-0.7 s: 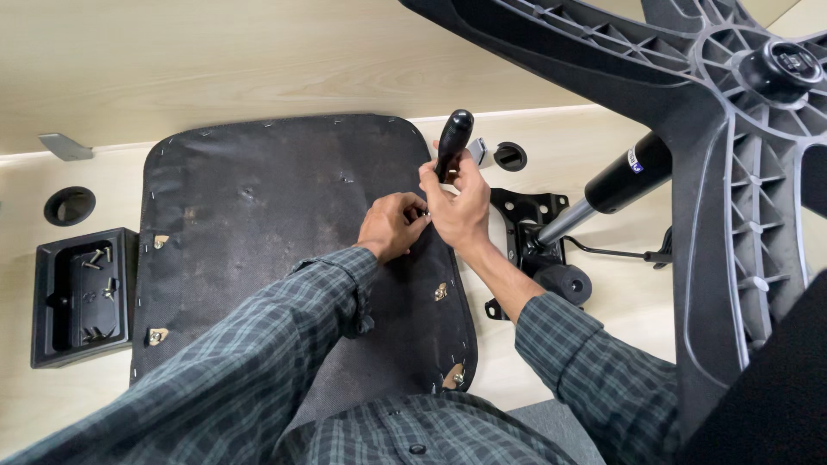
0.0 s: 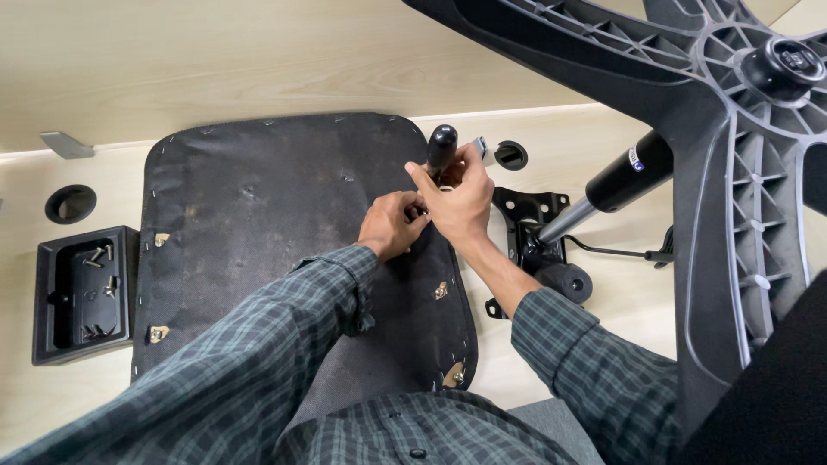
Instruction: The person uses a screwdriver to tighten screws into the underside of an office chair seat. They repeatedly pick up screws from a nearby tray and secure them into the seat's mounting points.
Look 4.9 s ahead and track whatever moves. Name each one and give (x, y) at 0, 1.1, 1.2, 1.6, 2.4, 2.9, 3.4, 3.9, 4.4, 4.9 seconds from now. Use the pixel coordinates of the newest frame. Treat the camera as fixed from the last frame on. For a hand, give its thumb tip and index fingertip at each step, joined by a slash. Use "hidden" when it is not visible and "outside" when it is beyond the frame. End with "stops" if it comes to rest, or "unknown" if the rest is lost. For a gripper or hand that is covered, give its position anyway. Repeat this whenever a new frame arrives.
black-handled screwdriver: (438, 163) (433, 156) (433, 162) (437, 155) (451, 204) (440, 204) stops
right hand: (413, 166)/(438, 166) (416, 166)/(429, 162) (414, 167)/(440, 168) (422, 167)/(435, 166) (437, 212)/(433, 209) (434, 214)/(435, 209) stops

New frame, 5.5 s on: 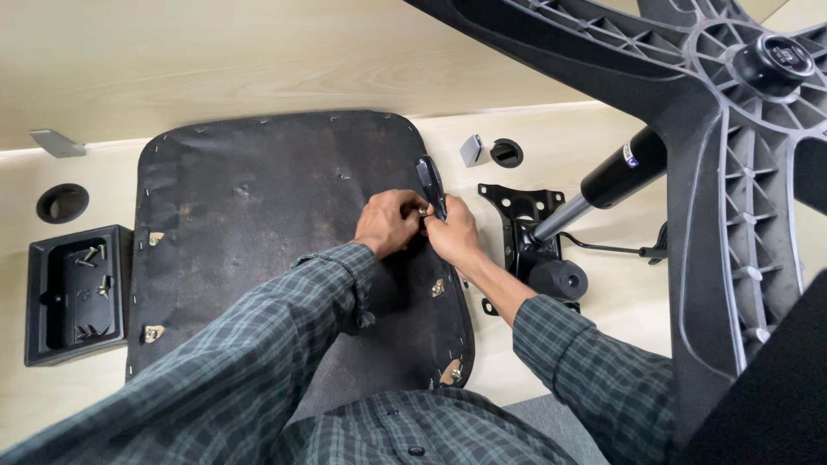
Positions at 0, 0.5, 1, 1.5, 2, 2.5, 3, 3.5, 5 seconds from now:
black-handled screwdriver: (437, 203) (455, 178) (455, 169) (455, 170) (452, 170) (448, 166) (447, 164) (444, 159) (420, 156)
right hand: (430, 218)/(430, 214) (441, 177)/(443, 183) (436, 171)/(449, 161) (438, 170)/(448, 160) (434, 172)/(444, 161) (421, 173)/(444, 172) (426, 173)/(443, 169) (421, 163)/(444, 160) (404, 168)/(412, 160)

